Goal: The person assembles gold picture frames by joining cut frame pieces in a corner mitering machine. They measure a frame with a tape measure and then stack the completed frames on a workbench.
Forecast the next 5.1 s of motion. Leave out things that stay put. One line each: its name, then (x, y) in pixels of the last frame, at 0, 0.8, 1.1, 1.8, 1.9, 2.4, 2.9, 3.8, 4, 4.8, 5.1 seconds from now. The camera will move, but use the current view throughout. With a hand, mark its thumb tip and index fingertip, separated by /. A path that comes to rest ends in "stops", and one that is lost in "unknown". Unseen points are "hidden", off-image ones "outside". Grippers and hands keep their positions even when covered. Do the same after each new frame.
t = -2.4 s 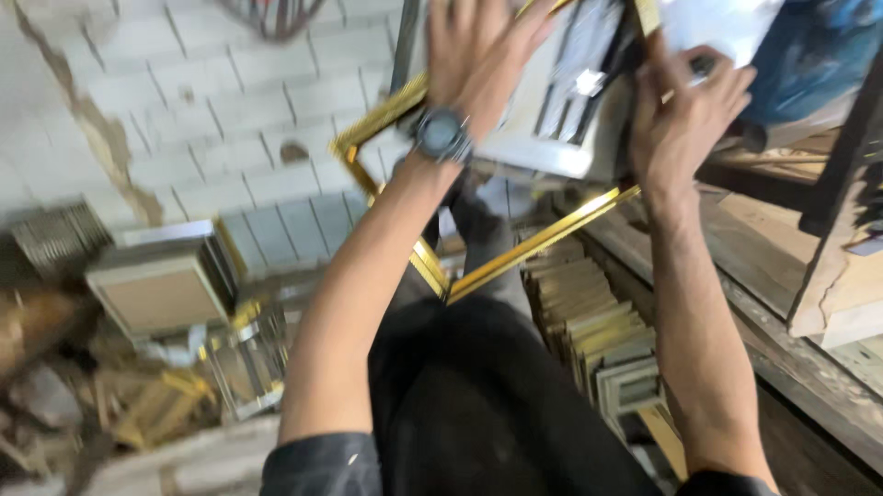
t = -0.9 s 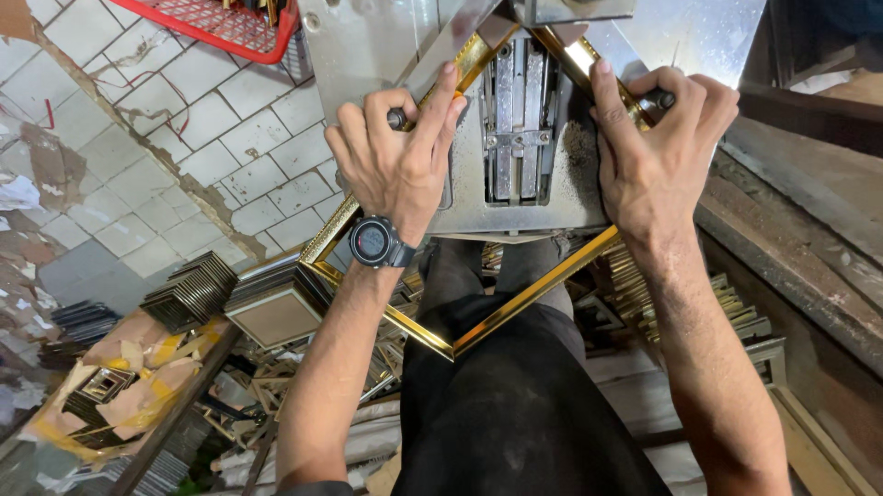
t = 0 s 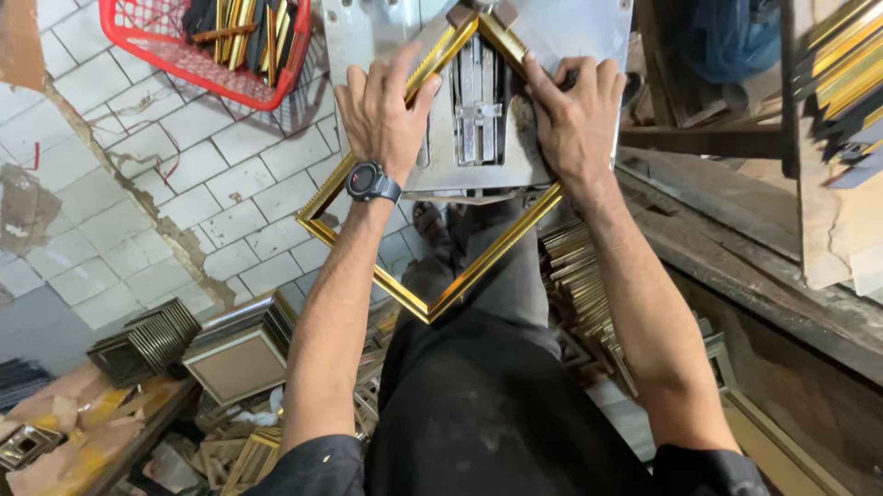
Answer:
gold picture frame: (455, 168) (438, 128) (420, 231) (375, 286) (351, 298) (398, 249) (466, 125) (489, 40) (490, 47) (479, 121) (479, 93)
left hand: (438, 78)/(418, 44) (434, 87)/(432, 65) (432, 130)/(419, 102) (309, 310)/(325, 302) (267, 293)/(284, 284) (482, 71)/(465, 64) (436, 98)/(431, 67) (437, 84)/(436, 48) (440, 82)/(436, 47) (442, 68)/(431, 43) (446, 69)/(443, 41)
right hand: (538, 87)/(533, 56) (536, 100)/(525, 59) (538, 120)/(530, 89) (419, 174)/(422, 135) (443, 198)/(456, 171) (494, 276)/(507, 289) (559, 104)/(556, 83) (549, 87)/(535, 55) (544, 86)/(535, 56) (536, 79)/(541, 63) (536, 78)/(542, 60)

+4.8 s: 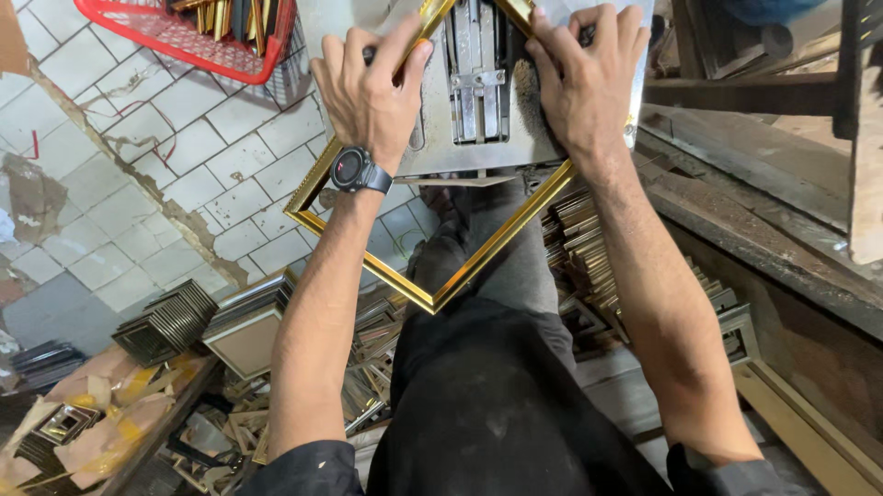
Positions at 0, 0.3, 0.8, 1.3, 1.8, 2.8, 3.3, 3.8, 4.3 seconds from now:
gold picture frame: (455, 138) (456, 131) (458, 136) (472, 188) outside outside outside stops
left hand: (426, 44)/(409, 15) (430, 45)/(423, 12) (428, 42)/(424, 11) (363, 145)/(321, 150) (460, 160)/(407, 131) (515, 112)/(494, 84) (517, 107)/(497, 74) (528, 110)/(507, 79) (633, 76)/(628, 39)
right hand: (539, 46)/(544, 27) (538, 46)/(545, 25) (542, 42)/(546, 12) (555, 96)/(575, 46) (755, 178)/(767, 165) outside outside outside outside

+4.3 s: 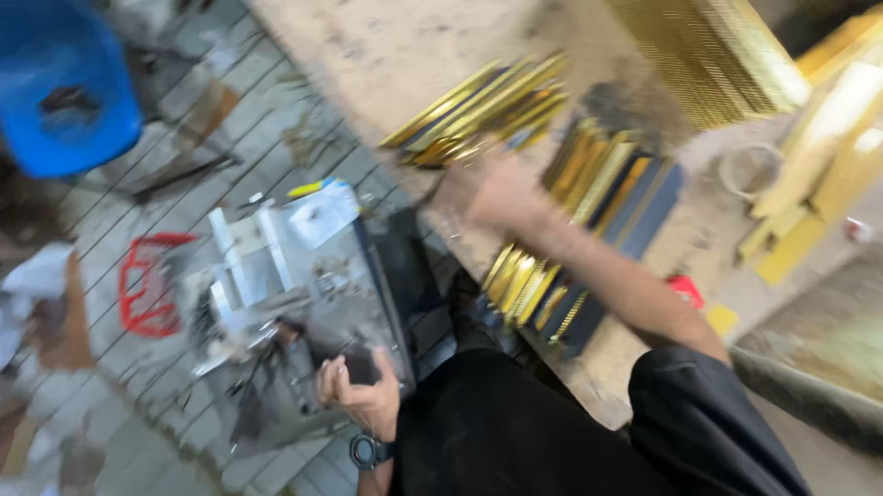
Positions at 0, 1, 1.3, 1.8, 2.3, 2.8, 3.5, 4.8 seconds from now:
short gold frame strip: (462, 179) (322, 440) (281, 428) (251, 355) (254, 356) (258, 352) (262, 363) (251, 375)
long gold frame strip: (628, 262) (671, 207) (596, 370) (398, 340) (412, 327) (404, 324) (404, 315) (391, 329)
left hand: (373, 348)/(349, 340) (334, 435)/(327, 422) (292, 433)/(281, 412) (273, 355)/(259, 344) (276, 353)/(257, 342) (280, 349)/(262, 337) (281, 343)/(247, 339) (269, 361)/(258, 356)
right hand: (460, 202)/(457, 198) (686, 195)/(690, 194) (570, 326)/(571, 314) (373, 354)/(356, 341) (367, 316)/(351, 306) (362, 315)/(347, 305) (346, 322)/(336, 311) (337, 359)/(321, 333)

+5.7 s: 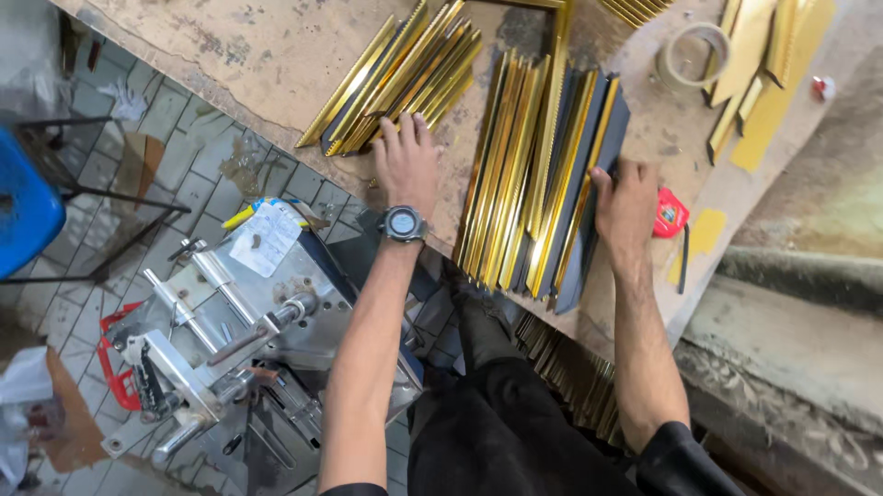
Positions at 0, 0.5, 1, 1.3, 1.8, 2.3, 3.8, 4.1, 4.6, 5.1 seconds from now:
short gold frame strip: (513, 3) (513, 3) hidden hidden hidden hidden hidden hidden outside outside
long gold frame strip: (550, 117) (550, 117) hidden hidden hidden hidden hidden hidden (524, 106) (561, 101)
short gold frame strip: (435, 110) (410, 173) (264, 445) (244, 414) (253, 407) (244, 422) (296, 470) outside hidden hidden
long gold frame strip: (593, 200) (598, 205) (421, 412) (365, 374) (364, 352) (361, 347) (382, 404) (350, 483) (355, 445) outside
left hand: (437, 140)/(413, 110) (407, 218)/(395, 211) (277, 469)/(259, 457) (259, 417)/(240, 412) (267, 404)/(248, 399) (258, 407)/(228, 407) (307, 475)/(297, 473) (342, 463)/(334, 441) (332, 451)/(327, 450) outside
right hand: (600, 166)/(626, 153) (604, 155)/(626, 142) (365, 421)/(364, 398) (347, 382)/(330, 371) (340, 347)/(317, 343) (326, 348)/(314, 338) (402, 417)/(395, 389) (377, 470)/(374, 443) (509, 168)/(541, 116) (552, 101)/(553, 106)

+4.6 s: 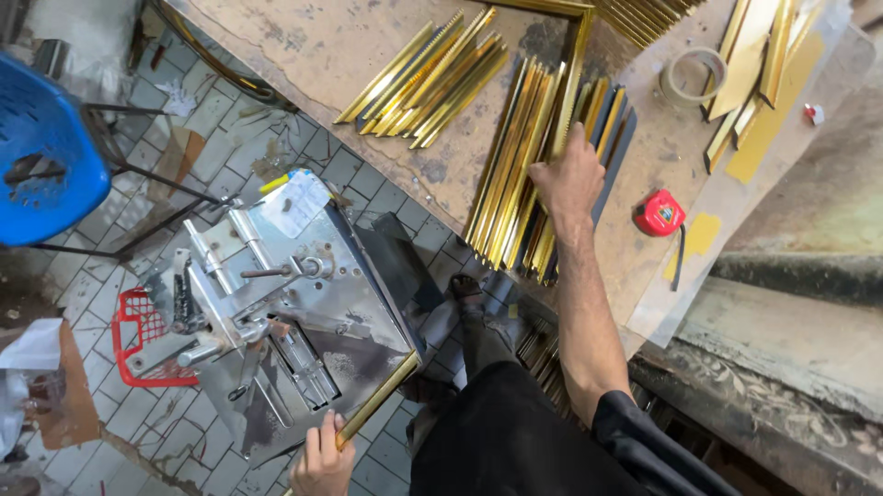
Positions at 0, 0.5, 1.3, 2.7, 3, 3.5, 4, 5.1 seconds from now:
short gold frame strip: (535, 6) (530, 10) (367, 313) outside hidden hidden hidden hidden
long gold frame strip: (566, 117) (597, 126) (419, 369) (384, 414) hidden hidden hidden hidden
short gold frame strip: hidden hidden outside (354, 316) hidden hidden hidden hidden
long gold frame strip: (356, 420) (353, 489) outside (277, 391) hidden hidden hidden hidden
gold picture frame: hidden hidden hidden (332, 389) (328, 386) (334, 392) (324, 392) (330, 444)
left hand: (334, 417)/(330, 416) (331, 485)/(329, 481) outside (290, 356)/(270, 349) (289, 357)/(270, 349) (292, 344)/(253, 340) (287, 351)/(275, 344) outside
right hand: (547, 167)/(582, 122) (594, 112)/(593, 119) (450, 418)/(475, 410) (376, 311)/(346, 305) (374, 315)/(346, 307) (356, 314)/(340, 301) (354, 318)/(340, 306) (316, 411)/(291, 383)

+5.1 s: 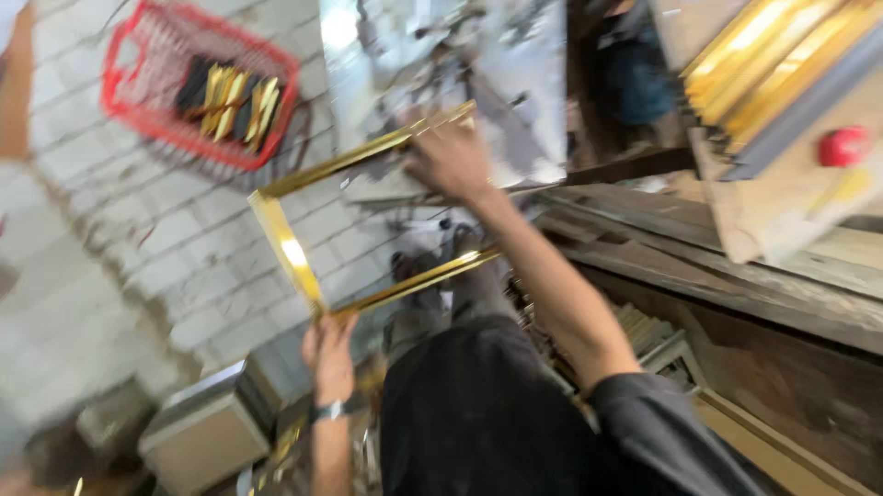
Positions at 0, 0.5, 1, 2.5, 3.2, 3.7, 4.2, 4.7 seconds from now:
gold picture frame: (393, 214) (408, 236) (445, 177) (434, 149) (436, 156) (460, 205) outside outside
left hand: (331, 316)/(333, 315) (428, 112)/(421, 107) (451, 65)/(433, 64) (415, 93)/(411, 72) (413, 99)/(406, 71) (390, 180)/(356, 184) (688, 5)/outside outside
right hand: (407, 167)/(406, 117) (427, 313)/(425, 320) (509, 116)/(496, 95) (494, 100)/(485, 75) (492, 102)/(481, 75) (514, 253)/(497, 233) outside outside

